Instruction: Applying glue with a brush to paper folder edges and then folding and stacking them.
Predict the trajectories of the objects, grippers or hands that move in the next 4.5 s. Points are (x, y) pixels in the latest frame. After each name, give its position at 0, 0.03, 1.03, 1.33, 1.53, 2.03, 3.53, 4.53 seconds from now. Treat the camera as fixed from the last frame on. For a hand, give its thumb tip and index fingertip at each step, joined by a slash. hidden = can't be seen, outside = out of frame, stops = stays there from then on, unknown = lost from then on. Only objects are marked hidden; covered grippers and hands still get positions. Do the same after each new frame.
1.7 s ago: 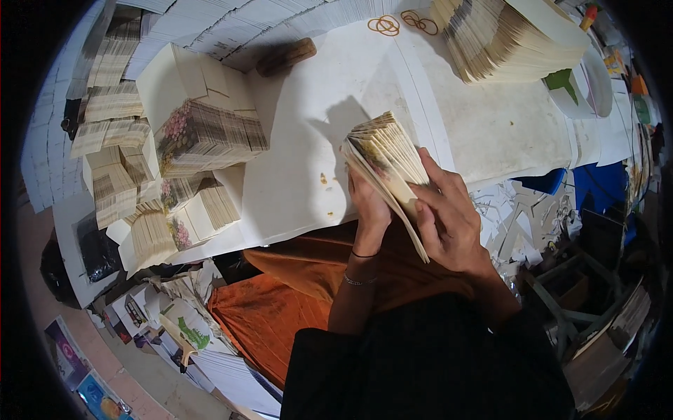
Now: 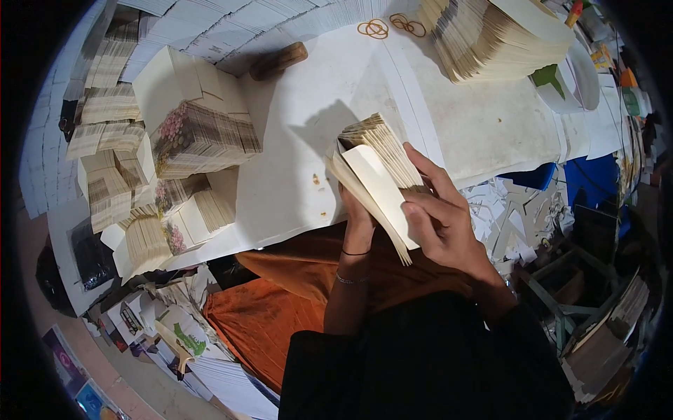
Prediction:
left hand: (364, 164)/(360, 152) (365, 164)/(360, 152) (379, 163)/(355, 146) (353, 153)/(359, 141) (366, 163)/(346, 147) (338, 157)/(366, 141) (365, 157)/(351, 144) (372, 163)/(355, 147)

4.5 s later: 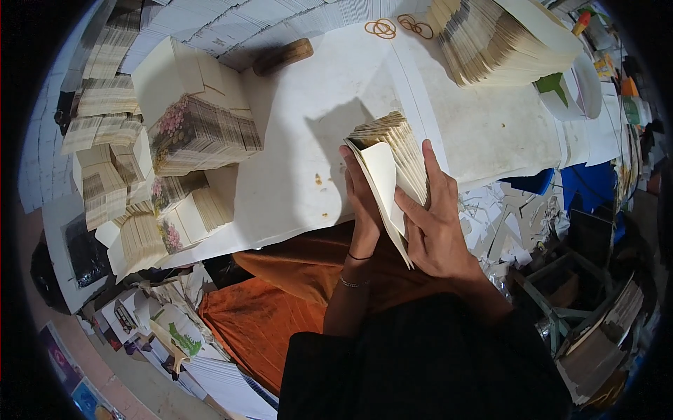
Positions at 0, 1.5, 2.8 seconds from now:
left hand: (373, 164)/(356, 147) (338, 153)/(370, 139) (382, 167)/(344, 146)

